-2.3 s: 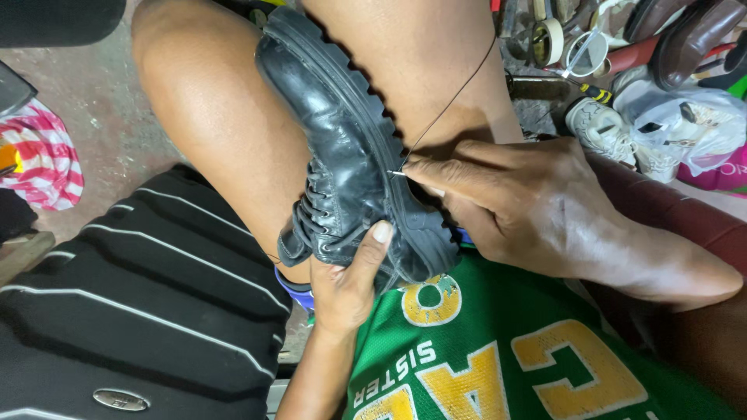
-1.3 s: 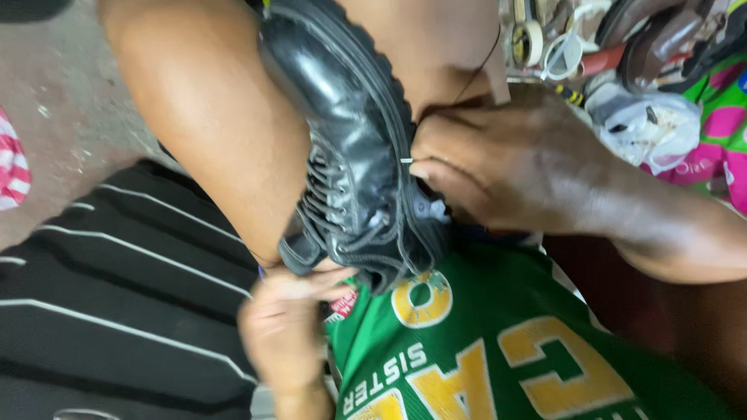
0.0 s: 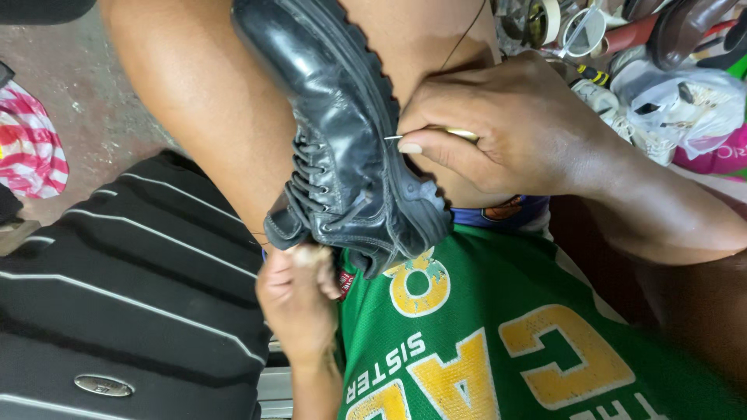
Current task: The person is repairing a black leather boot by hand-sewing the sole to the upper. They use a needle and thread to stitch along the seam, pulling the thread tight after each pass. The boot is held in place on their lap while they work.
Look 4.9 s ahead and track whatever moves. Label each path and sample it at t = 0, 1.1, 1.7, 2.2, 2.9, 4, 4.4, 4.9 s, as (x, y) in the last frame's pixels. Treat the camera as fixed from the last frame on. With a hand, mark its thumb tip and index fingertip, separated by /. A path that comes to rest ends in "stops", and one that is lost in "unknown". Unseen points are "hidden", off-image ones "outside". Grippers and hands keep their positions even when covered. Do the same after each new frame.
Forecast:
black leather boot: (348, 138) (342, 135) (348, 121) (342, 114) (342, 89) (357, 124) (344, 127) (343, 132)
wooden-handled stitching awl: (441, 133) hidden (474, 85) (508, 113) (522, 145) hidden hidden (433, 150)
black sewing thread: (461, 41) (455, 28) (431, 95) (428, 125) (458, 165) (441, 92) (403, 149) (413, 147)
left hand: (305, 247)/(312, 248) (352, 209)/(342, 187) (339, 226)/(356, 225) (442, 200)/(408, 170) (379, 179)/(374, 109) (437, 173)/(333, 48) (342, 237)/(300, 215) (357, 217)/(366, 213)
right hand: (408, 148)/(413, 129) (406, 135)/(416, 116) (479, 110)/(562, 77) (467, 143)/(545, 114) (479, 188)/(487, 168) (433, 153)/(414, 125) (442, 135)/(410, 101) (377, 204)/(380, 109)

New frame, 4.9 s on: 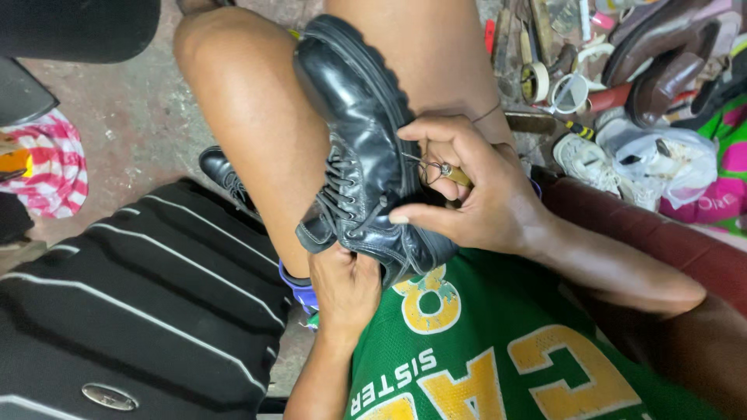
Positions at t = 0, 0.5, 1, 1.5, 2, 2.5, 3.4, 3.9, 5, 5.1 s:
black leather boot: (368, 154) (362, 146) (367, 146) (366, 145) (361, 140) (377, 138) (364, 148) (365, 150) (374, 147) (372, 148)
wooden-handled stitching awl: (449, 171) (435, 158) (487, 150) (483, 149) (397, 172) (404, 164) (416, 149) (406, 145) (464, 146) (464, 147)
black sewing thread: (430, 169) (474, 91) (431, 141) (433, 160) (459, 97) (463, 93) (470, 85) (470, 85) (276, 236) (278, 239)
left hand: (372, 233)/(380, 230) (266, 278)/(279, 273) (367, 222)/(375, 208) (367, 233)/(365, 219) (386, 227)/(385, 210) (388, 262)/(386, 215) (383, 216)/(376, 192) (390, 215)/(383, 191) (244, 256)/(209, 246) (320, 252)/(278, 222)
right hand: (397, 217)/(406, 134) (387, 203)/(404, 128) (437, 206)/(439, 98) (449, 163)/(461, 160) (359, 166)/(389, 164) (494, 98)/(471, 99) (457, 167)/(433, 139) (437, 158)/(437, 151) (433, 158)/(441, 147) (436, 154)/(443, 147)

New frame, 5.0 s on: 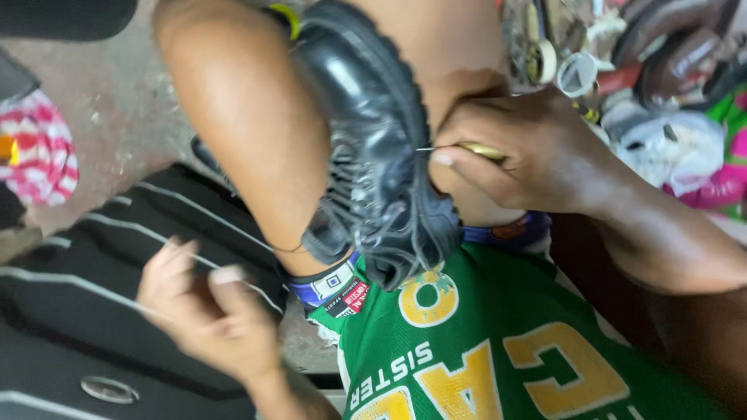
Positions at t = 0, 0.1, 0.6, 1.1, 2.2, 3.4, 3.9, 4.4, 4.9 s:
black leather boot: (379, 149) (377, 150) (377, 145) (361, 158) (366, 156) (403, 123) (383, 119) (409, 138) (415, 150)
wooden-handled stitching awl: (473, 148) (473, 150) (475, 142) (423, 154) hidden (533, 139) (563, 154) (555, 141) (547, 128)
black sewing thread: (280, 247) (282, 249) (287, 256) (291, 261) (484, 60) (506, 101) (508, 164) (500, 100) (496, 111)
left hand: (245, 262)/(208, 252) (323, 255)/(279, 226) (307, 268)/(323, 265) (358, 239)/(374, 247) (376, 225)/(371, 210) (474, 165)/(469, 158) (440, 191)/(427, 107) (477, 204)/(402, 93) (483, 197)/(401, 83)
right hand: (440, 161)/(449, 150) (443, 156)/(450, 149) (441, 154)/(446, 145) (443, 165)/(445, 148) (446, 161)/(457, 148) (500, 177)/(550, 140) (504, 182)/(516, 170) (411, 159)/(411, 134) (440, 156)/(425, 120)

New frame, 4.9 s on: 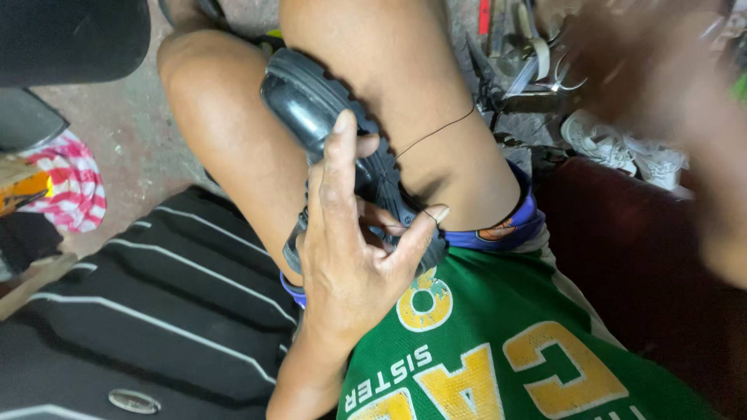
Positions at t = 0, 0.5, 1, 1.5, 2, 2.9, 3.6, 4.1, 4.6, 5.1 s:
black leather boot: (362, 173) (355, 179) (353, 180) (346, 176) (346, 167) (348, 161) (349, 174) (352, 173) (358, 168) (351, 168)
wooden-handled stitching awl: (491, 140) (481, 128) (427, 160) (415, 164) (422, 165) (381, 175) (391, 166) (397, 160) (392, 152) (384, 153)
black sewing thread: (432, 132) (426, 148) (411, 146) (386, 199) (417, 170) (421, 73) (427, 133) (453, 113) (453, 99) (410, 165)
left hand: (438, 209)/(334, 117) (303, 282)/(253, 240) (312, 270)/(318, 299) (296, 294)/(287, 288) (357, 235)/(363, 222) (381, 247)/(382, 225) (379, 244)/(374, 213) (378, 231)/(365, 198) (381, 229)/(374, 198) (379, 226)/(378, 199)
right hand: (401, 171)/(384, 139) (478, 152)/(453, 100) (378, 203)/(381, 129) (379, 208)/(374, 123) (405, 217)/(391, 128) (337, 167)/(367, 166) (495, 121)/(474, 106) (442, 170)/(411, 150) (441, 166)/(417, 145) (406, 162)/(408, 145)

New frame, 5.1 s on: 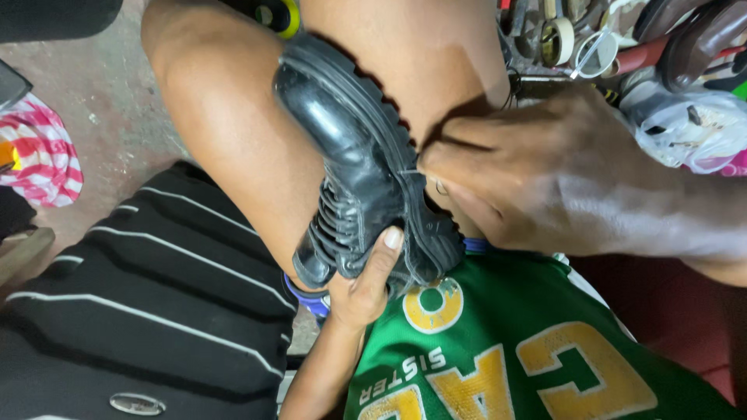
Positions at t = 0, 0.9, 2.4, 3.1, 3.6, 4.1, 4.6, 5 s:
black leather boot: (364, 173) (369, 177) (403, 145) (377, 171) (377, 187) (430, 170) (384, 171) (403, 190)
wooden-handled stitching awl: (412, 171) (478, 155) (464, 137) (474, 130) (564, 148) (503, 173) (444, 198) hidden
black sewing thread: (441, 187) (444, 163) (313, 260) (431, 158) (463, 152) (441, 188) (436, 205) (475, 139)
left hand: (394, 238)/(393, 208) (298, 287)/(274, 266) (419, 206)/(421, 185) (388, 231)/(381, 198) (333, 282)/(293, 273) (415, 199)/(410, 181) (470, 222)/(419, 142) (477, 234)/(393, 143)
right hand: (437, 183)/(441, 164) (448, 169)/(452, 157) (483, 128)/(462, 122) (466, 153)/(539, 124) (505, 170)/(588, 145) (454, 212)/(471, 170) (439, 207)/(443, 191) (427, 199)/(425, 175)

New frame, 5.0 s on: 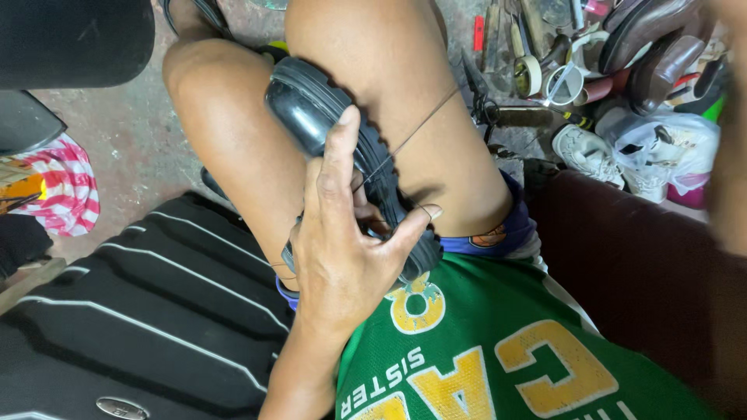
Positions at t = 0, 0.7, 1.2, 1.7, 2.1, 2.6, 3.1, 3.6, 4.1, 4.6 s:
wooden-handled stitching awl: hidden hidden (451, 151) (417, 155) (420, 149) (422, 157) (433, 169) (420, 164) (384, 162) hidden
black sewing thread: (418, 128) (428, 136) (415, 148) (408, 147) (406, 142) (420, 150) (402, 143) (399, 148) (432, 88) hidden
left hand: (431, 214)/(337, 121) (434, 195)/(334, 104) (328, 271)/(293, 248) (259, 310)/(265, 335) (314, 270)/(305, 283) (278, 304)/(279, 339) (351, 247)/(360, 233) (354, 253)/(347, 254) (366, 254)/(374, 230) (367, 290)/(370, 263)
right hand: (387, 187)/(383, 165) (432, 180)/(416, 152) (421, 195)/(413, 120) (373, 202)/(375, 114) (372, 196)/(379, 119) (369, 197)/(377, 116) (402, 217)/(384, 109) (405, 186)/(419, 162) (339, 163)/(358, 161) (413, 115)/(408, 130)

